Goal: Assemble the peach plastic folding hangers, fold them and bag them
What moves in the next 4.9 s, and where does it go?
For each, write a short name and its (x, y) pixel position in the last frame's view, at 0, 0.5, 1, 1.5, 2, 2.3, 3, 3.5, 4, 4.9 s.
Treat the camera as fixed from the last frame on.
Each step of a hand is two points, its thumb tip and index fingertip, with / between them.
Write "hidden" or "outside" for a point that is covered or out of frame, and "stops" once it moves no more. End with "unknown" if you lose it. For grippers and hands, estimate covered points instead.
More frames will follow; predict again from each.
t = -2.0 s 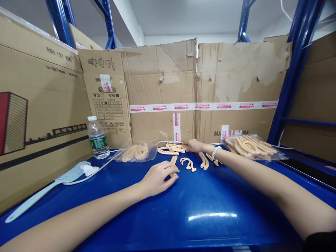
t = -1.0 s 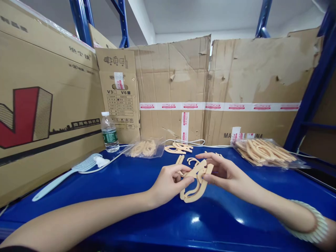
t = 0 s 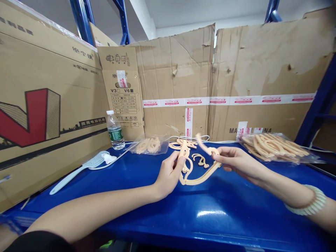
peach plastic folding hanger: (192, 172) (192, 185) (187, 191) (187, 194) (182, 184) (185, 183) (189, 179) (193, 178) (195, 175) (192, 171)
short peach hanger end piece: hidden hidden hidden (225, 183) (230, 137) (230, 150) hidden hidden hidden hidden
curved peach hanger arm: hidden hidden hidden hidden hidden hidden hidden hidden (217, 161) (232, 150)
left hand: (185, 157)/(186, 163) (202, 176)/(198, 180) (203, 179)/(205, 183) (200, 178)/(196, 189) (200, 166)/(200, 175) (197, 165)/(196, 164) (190, 159)/(195, 157) (198, 165)/(201, 165) (197, 164)/(200, 165) (193, 159)/(196, 168)
right hand: (212, 157)/(214, 160) (208, 171)/(211, 168) (207, 175)/(202, 179) (211, 181)/(203, 186) (229, 150)/(233, 152) (232, 156)/(229, 150) (204, 204)/(195, 202) (202, 193)/(200, 191) (207, 182)/(207, 181) (220, 156)/(213, 153)

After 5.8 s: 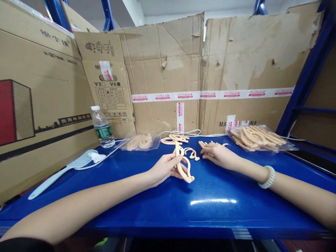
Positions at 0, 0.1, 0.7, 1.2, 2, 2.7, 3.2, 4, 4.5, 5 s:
peach plastic folding hanger: (183, 165) (183, 164) (181, 169) (179, 164) (181, 172) (186, 172) (178, 180) (183, 164) (183, 168) (185, 164)
short peach hanger end piece: hidden hidden hidden hidden (213, 178) (204, 173) (212, 149) (225, 142) hidden hidden
left hand: (185, 154)/(187, 162) (185, 154)/(187, 161) (188, 159)/(186, 160) (184, 158)/(185, 162) (188, 171)/(187, 166) (189, 175)/(180, 177) (187, 165)/(186, 171) (180, 150)/(175, 149) (183, 153)/(176, 150) (185, 163)/(186, 153)
right hand: (203, 155)/(202, 156) (202, 155)/(199, 154) (196, 176)/(191, 172) (197, 173)/(187, 160) (196, 169)/(197, 178) (195, 175)/(207, 185) (205, 151)/(205, 156) (229, 145)/(222, 149) (197, 184)/(189, 175) (197, 179)/(197, 176)

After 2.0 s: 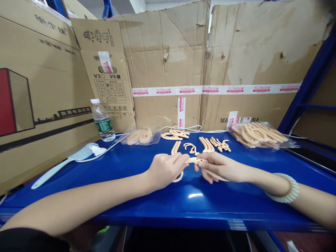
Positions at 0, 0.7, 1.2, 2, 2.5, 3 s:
peach plastic folding hanger: (181, 167) (186, 166) (178, 174) (183, 159) (183, 163) (186, 159)
short peach hanger end piece: (213, 173) (204, 168) (213, 144) (226, 139) hidden hidden
left hand: (188, 165)/(187, 161) (189, 170)/(179, 171) (187, 160)/(186, 166) (181, 145)/(175, 144) (183, 148)/(176, 145) (185, 158)/(187, 148)
right hand: (196, 163)/(197, 172) (195, 170)/(206, 180) (206, 147)/(206, 151) (230, 141)/(222, 145) (197, 179)/(188, 169) (196, 174)/(197, 171)

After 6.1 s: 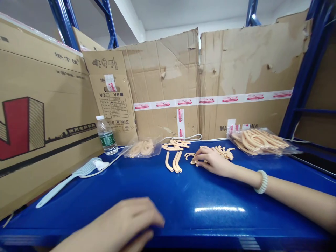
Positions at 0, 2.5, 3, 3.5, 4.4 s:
peach plastic folding hanger: (180, 143) (176, 139) (188, 152) (188, 165) (182, 162)
right hand: (197, 162)/(193, 163) (182, 141)/(179, 138) (196, 152)/(190, 143) (196, 157)/(189, 149) (201, 151)/(205, 155)

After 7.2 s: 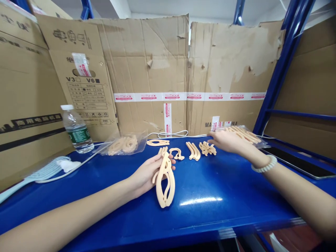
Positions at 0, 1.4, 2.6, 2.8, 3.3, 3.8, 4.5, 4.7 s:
peach plastic folding hanger: (165, 182) (171, 175) (164, 169) (164, 169) (165, 167) (167, 169) stops
curved peach hanger arm: hidden (193, 163) (188, 150) (187, 150) (186, 149) (183, 152) stops
left hand: (170, 159)/(172, 157) (172, 164)/(173, 171) (166, 156)/(168, 165) (166, 156)/(168, 165) (164, 155)/(168, 162) (171, 160)/(171, 163) (169, 161)/(171, 162) (169, 163)/(173, 163)
right hand: (205, 143)/(206, 141) (187, 185)/(185, 189) (188, 155)/(183, 155) (188, 157)/(182, 155) (188, 158)/(185, 156) (183, 181)/(171, 180) (181, 183)/(177, 183) (182, 177)/(173, 175)

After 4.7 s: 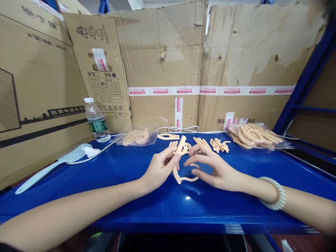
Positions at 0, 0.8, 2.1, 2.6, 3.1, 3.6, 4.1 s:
peach plastic folding hanger: (178, 162) (179, 157) (171, 181) (166, 176) (176, 170) (177, 168) (182, 170)
short peach hanger end piece: hidden (191, 166) (197, 173) (222, 132) (219, 141) hidden hidden
left hand: (181, 155)/(184, 155) (179, 156)/(181, 159) (184, 166)/(179, 171) (181, 152)/(180, 159) (173, 148)/(173, 151) (174, 147)/(171, 148) (188, 176)/(188, 172)
right hand: (194, 170)/(185, 167) (197, 157)/(191, 154) (191, 174)/(194, 181) (217, 132)/(218, 136) (225, 140)/(216, 142) (190, 183)/(185, 180) (191, 176)/(189, 173)

